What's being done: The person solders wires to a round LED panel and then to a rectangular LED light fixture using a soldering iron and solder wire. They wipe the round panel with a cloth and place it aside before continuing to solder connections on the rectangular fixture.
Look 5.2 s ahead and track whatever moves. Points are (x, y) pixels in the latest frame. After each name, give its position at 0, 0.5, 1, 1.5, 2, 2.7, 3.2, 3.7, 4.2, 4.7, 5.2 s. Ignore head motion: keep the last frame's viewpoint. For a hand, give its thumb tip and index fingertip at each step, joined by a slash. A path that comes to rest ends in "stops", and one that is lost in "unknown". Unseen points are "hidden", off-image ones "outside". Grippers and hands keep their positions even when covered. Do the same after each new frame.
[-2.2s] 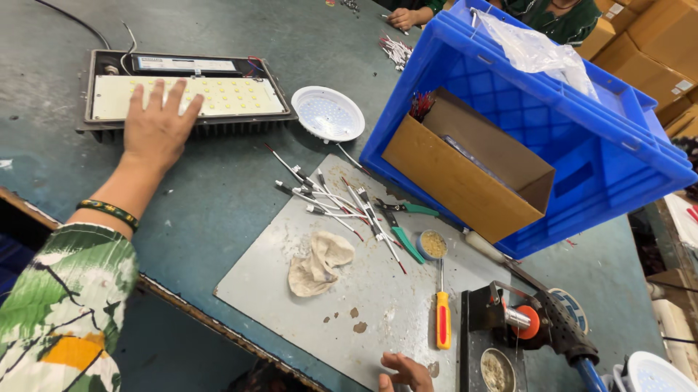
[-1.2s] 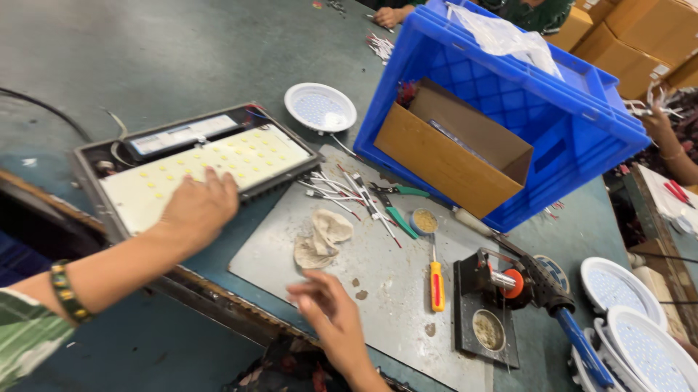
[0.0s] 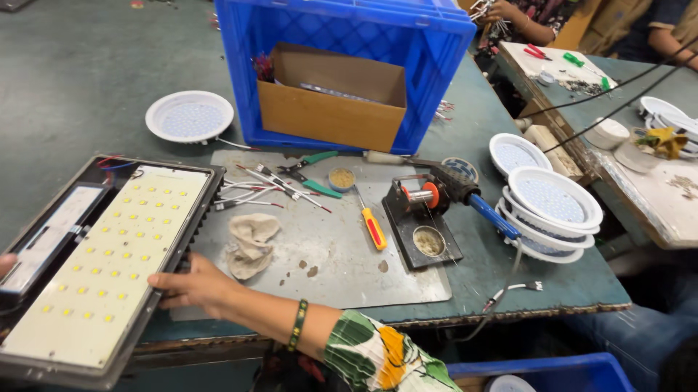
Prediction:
rectangular LED light fixture: (100, 261) (151, 283) (255, 293) (274, 283) (282, 281) (279, 271) (283, 269) (280, 276) (277, 275) (293, 269) (304, 261)
right hand: (147, 278)/(151, 257) (233, 342)/(244, 282) (303, 340)/(310, 307) (347, 320)/(346, 302) (360, 309)/(355, 295) (379, 312)/(383, 287) (386, 316)/(387, 310) (383, 327)/(392, 299) (354, 340)/(385, 301) (371, 331)/(394, 290) (392, 326)/(407, 287)

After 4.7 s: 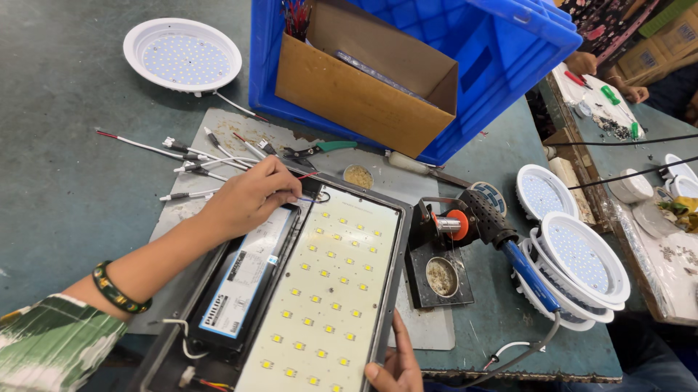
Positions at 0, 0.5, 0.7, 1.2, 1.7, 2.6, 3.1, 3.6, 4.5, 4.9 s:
rectangular LED light fixture: (297, 296) (311, 288) (303, 287) (301, 299) stops
blue-handled soldering iron: (509, 248) (509, 248) (509, 248) (507, 244) (578, 310) (387, 225) (378, 224) (373, 227) (377, 220) (379, 224)
left hand: (291, 198)/(295, 193) (291, 209)/(295, 200) (287, 210)/(291, 202) (278, 195)/(283, 191) (286, 200)/(284, 195) stops
right hand: (368, 363)/(391, 312) (391, 360)/(405, 309) (387, 368)/(398, 315) (504, 267)/(524, 258) (602, 307)/(592, 301) (397, 234)/(402, 223) (385, 234)/(391, 221) (378, 235)/(386, 221) (382, 227)/(387, 216) (389, 232)/(395, 218)

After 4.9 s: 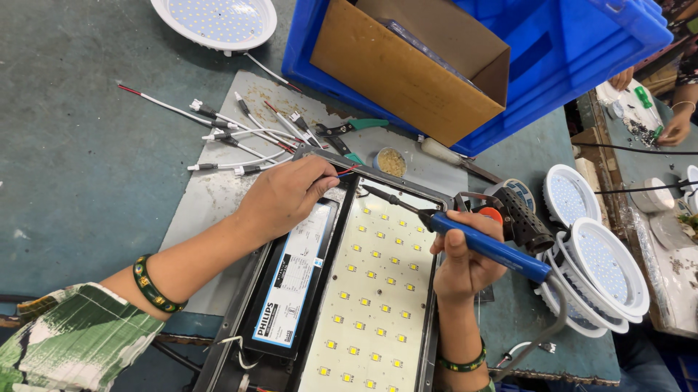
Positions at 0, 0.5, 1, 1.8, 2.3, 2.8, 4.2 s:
right hand: (451, 232)/(453, 216) (446, 228)/(446, 216) (447, 228)/(449, 214) (448, 226)/(449, 214) (447, 224)/(447, 214) (446, 223)/(446, 214) (461, 216)/(454, 210)

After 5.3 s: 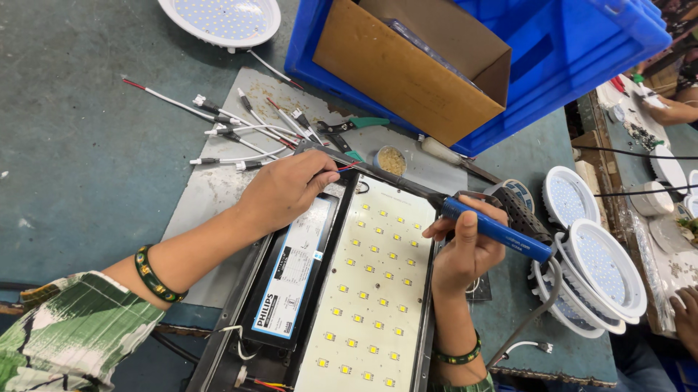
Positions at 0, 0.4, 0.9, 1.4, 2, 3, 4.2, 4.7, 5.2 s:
blue-handled soldering iron: (455, 209) (498, 213) (480, 227) (497, 221) (445, 210) (628, 390) outside outside (531, 351)
strand of solder wire: hidden hidden hidden hidden hidden (488, 252) (488, 252) (478, 281) (468, 266)
left hand: (334, 176)/(328, 172) (335, 174)/(332, 171) (336, 175)/(332, 170) (334, 174)/(331, 168) (335, 177)/(333, 170) (314, 171)/(324, 163) (464, 360)/(457, 355) (535, 356)/(524, 344) (525, 292)/(509, 286)
right hand: (472, 213)/(465, 201) (500, 227)/(510, 212) (480, 239)/(495, 225) (512, 233)/(505, 215) (455, 218)/(453, 204) outside outside outside (477, 347)/(524, 355)

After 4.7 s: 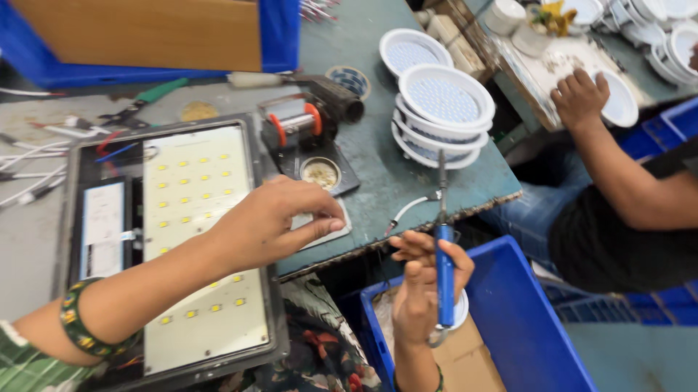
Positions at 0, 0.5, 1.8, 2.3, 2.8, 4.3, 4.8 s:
blue-handled soldering iron: (444, 237) (373, 225) (436, 188) (399, 198) (470, 237) (459, 235) (490, 241)
strand of solder wire: (325, 191) (303, 183) (321, 200) (327, 192) (229, 205) (173, 223) (128, 232)
left hand: (340, 230)/(336, 225) (273, 181)/(279, 183) (293, 250)/(289, 243) (331, 235)/(328, 227) (126, 233)/(133, 224) outside/(190, 352) outside
right hand: (414, 264)/(443, 243) (332, 249)/(365, 232) (388, 205)/(427, 197) (358, 218)/(391, 209) (502, 276)/(476, 227) (482, 262)/(472, 228) (526, 273)/(497, 241)

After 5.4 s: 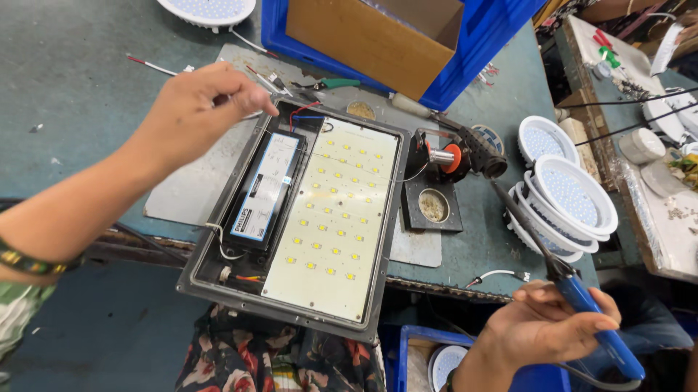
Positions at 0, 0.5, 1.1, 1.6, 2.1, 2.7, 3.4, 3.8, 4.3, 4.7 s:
blue-handled soldering iron: (571, 287) (541, 235) (519, 215) (512, 211) (502, 173) (483, 169) (433, 116) (424, 122) (403, 127) (397, 126)
strand of solder wire: (322, 158) (331, 151) (338, 158) (334, 151) (356, 163) (351, 159) (355, 154) (352, 150) stops
left hand: (265, 102)/(269, 110) (244, 96)/(250, 97) (268, 135)/(277, 139) (269, 138)/(278, 138) (320, 145)/(325, 144) (293, 82)/(304, 90) (312, 117)/(315, 112) (306, 124)/(304, 114) stops
right hand: (606, 334)/(577, 297) (573, 267)/(549, 244) (548, 234)/(529, 221) (543, 232)/(525, 216) (532, 189)/(515, 179) (513, 181)/(497, 172) (470, 119)/(461, 112) (453, 125)/(449, 119) (430, 128)/(429, 124) (422, 126)/(420, 124)

